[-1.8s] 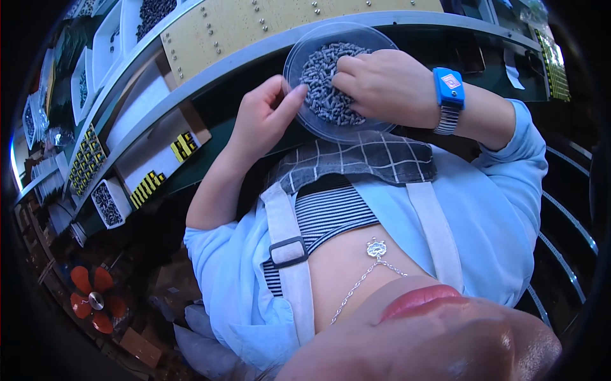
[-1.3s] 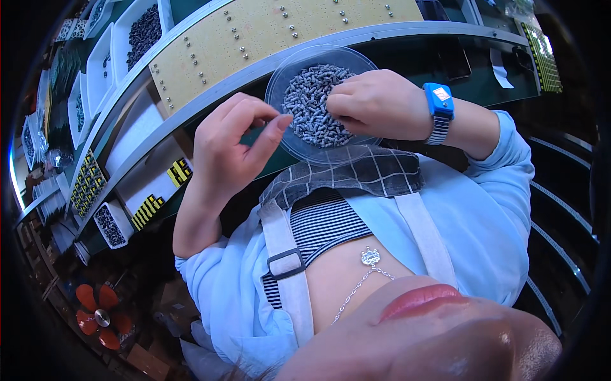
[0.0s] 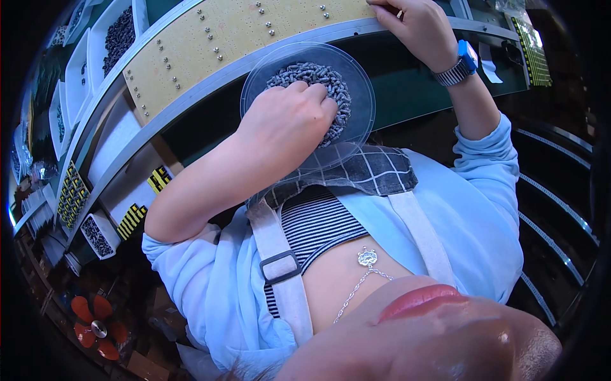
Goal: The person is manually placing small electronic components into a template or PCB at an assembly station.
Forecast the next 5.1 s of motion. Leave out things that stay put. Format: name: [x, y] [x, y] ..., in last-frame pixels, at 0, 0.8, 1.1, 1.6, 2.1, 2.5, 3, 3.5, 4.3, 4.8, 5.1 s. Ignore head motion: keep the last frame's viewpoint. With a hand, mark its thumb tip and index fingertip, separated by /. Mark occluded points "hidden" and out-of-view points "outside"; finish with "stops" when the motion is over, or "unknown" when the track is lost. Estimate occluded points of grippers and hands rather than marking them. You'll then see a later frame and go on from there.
left hand: [311, 123]/[319, 112] [317, 132]/[327, 121] [314, 116]/[328, 104] [307, 32]/[298, 6] [308, 19]/[304, 12] [295, 17]/[299, 10] [293, 18]/[291, 12] [290, 35]/[304, 23] [294, 35]/[306, 26] [289, 35]/[301, 23] [291, 33]/[303, 21]
right hand: [380, 8]/[376, 2] [373, 18]/[369, 10] [375, 17]/[370, 11] [333, 99]/[317, 86] [298, 138]/[289, 130] [292, 143]/[289, 137] [355, 18]/[348, 5] outside outside outside outside

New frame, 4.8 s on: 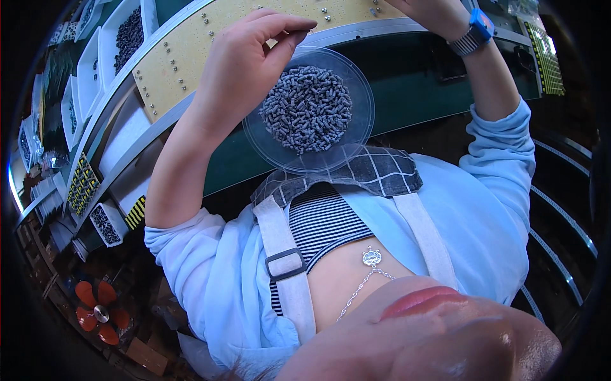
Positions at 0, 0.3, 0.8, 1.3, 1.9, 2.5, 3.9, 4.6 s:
left hand: [298, 37]/[311, 26] [300, 36]/[313, 24] [299, 26]/[307, 17] [307, 16]/[309, 5] [303, 24]/[302, 15] [291, 3]/outside [311, 19]/[305, 15] [284, 112]/[285, 105]
right hand: outside outside outside [374, 87]/[366, 73] [368, 104]/[365, 94] [358, 78]/[356, 72] [360, 90]/[360, 83] [319, 116]/[313, 104]

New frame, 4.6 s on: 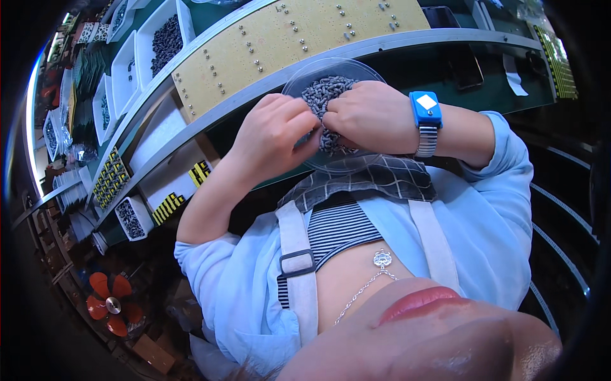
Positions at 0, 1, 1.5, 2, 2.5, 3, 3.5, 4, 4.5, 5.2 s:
left hand: [316, 131]/[317, 124] [362, 139]/[368, 122] [355, 139]/[358, 132] [362, 144]/[360, 138] [364, 138]/[365, 131] [320, 3]/outside outside [323, 2]/outside [351, 110]/[359, 99] [361, 131]/[365, 127]
right hand: [348, 135]/[343, 124] outside outside outside outside [358, 132]/[351, 122] [346, 145]/[343, 135] [343, 136]/[325, 130] [363, 23]/[358, 15] [359, 14]/[360, 11]

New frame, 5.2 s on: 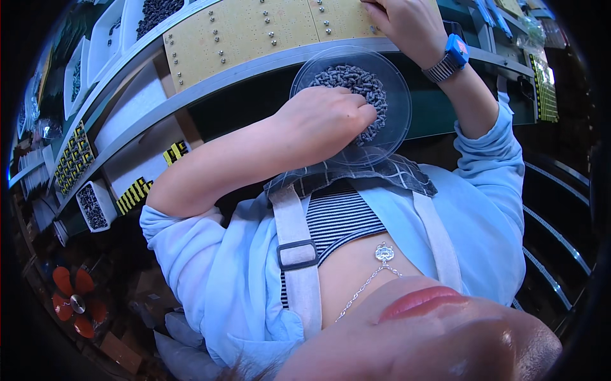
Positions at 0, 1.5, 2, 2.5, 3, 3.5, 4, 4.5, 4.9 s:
left hand: [350, 125]/[355, 121] [287, 7]/outside outside outside outside [344, 85]/[347, 71] [341, 128]/[342, 126] [344, 122]/[352, 116] [341, 124]/[351, 121]
right hand: [368, 8]/[369, 6] [349, 130]/[338, 118] [336, 119]/[320, 112] [334, 116]/[321, 110] [338, 114]/[325, 106] [378, 51]/[370, 40] [326, 5]/[328, 1] [316, 8]/[322, 4] [319, 4]/[329, 2]

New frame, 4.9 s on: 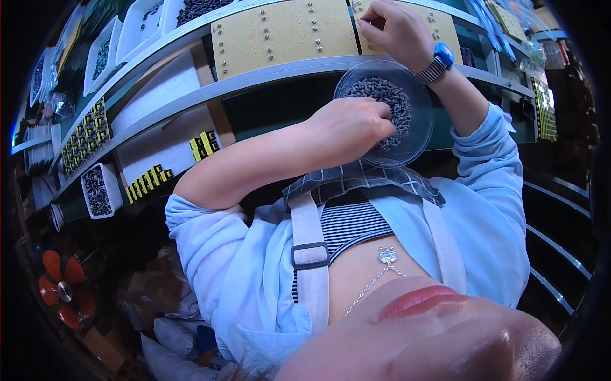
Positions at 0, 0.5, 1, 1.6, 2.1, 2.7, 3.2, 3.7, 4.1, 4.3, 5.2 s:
left hand: [374, 133]/[383, 131] [376, 133]/[383, 132] [376, 133]/[381, 133] [376, 136]/[387, 134] [383, 125]/[391, 119] [346, 42]/[343, 36] [339, 51]/[336, 44] [343, 50]/[343, 44] [353, 74]/[353, 68] [342, 134]/[334, 131] [346, 141]/[351, 134]
right hand: [365, 24]/[372, 23] [366, 25]/[374, 24] [366, 26]/[374, 24] [366, 33]/[362, 27] [363, 34]/[360, 27] [368, 140]/[363, 128] [362, 142]/[357, 131] [366, 138]/[363, 133] [373, 129]/[362, 116] [384, 120]/[378, 104] [348, 44]/[350, 39]

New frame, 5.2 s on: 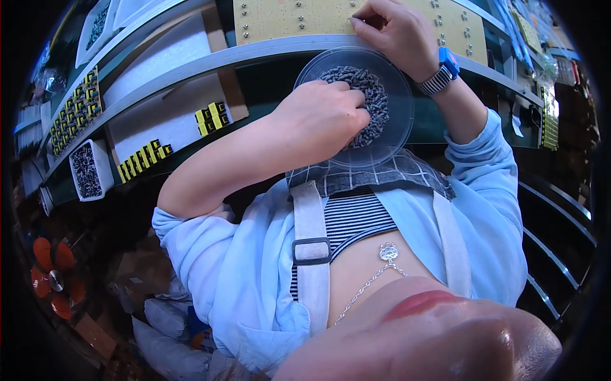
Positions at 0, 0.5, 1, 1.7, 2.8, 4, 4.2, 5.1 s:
left hand: [346, 127]/[352, 120] [357, 130]/[361, 122] [359, 129]/[364, 119] [329, 9]/[327, 5] [320, 8]/[320, 1] [321, 14]/[321, 10] [327, 12]/[325, 7] [343, 131]/[346, 119]
right hand: [358, 24]/[360, 20] [362, 29]/[357, 22] [357, 33]/[356, 25] [356, 133]/[351, 123] [342, 131]/[327, 122] [341, 140]/[329, 134] [344, 132]/[332, 126] outside

